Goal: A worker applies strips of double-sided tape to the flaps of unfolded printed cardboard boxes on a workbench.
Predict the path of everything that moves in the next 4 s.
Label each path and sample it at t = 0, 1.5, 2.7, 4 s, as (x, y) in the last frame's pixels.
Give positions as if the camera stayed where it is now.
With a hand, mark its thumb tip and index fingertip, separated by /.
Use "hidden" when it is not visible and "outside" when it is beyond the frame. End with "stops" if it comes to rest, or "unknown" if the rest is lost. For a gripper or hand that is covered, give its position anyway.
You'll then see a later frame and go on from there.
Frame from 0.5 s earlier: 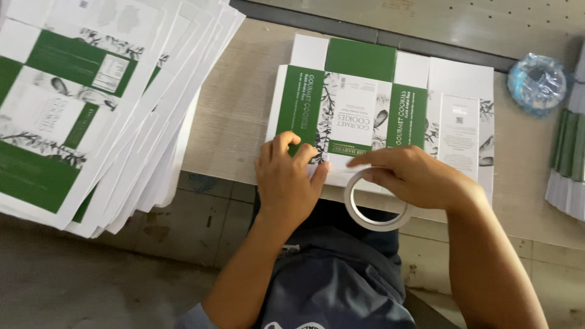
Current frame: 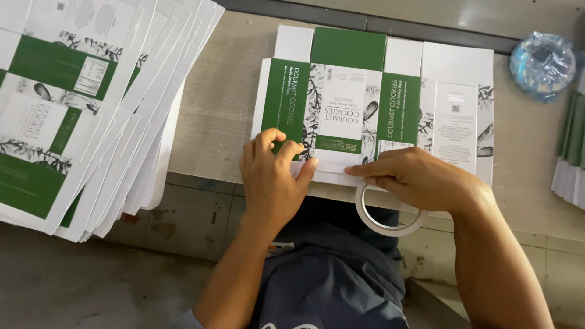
white double-sided tape roll: (391, 205) (441, 287) (489, 216) (511, 222)
left hand: (312, 161)/(299, 152) (357, 171)/(338, 154) (434, 178)/(426, 164) (445, 183)/(469, 153)
right hand: (372, 178)/(348, 172) (421, 254)/(397, 243) (472, 181)/(457, 179) (492, 195)/(463, 189)

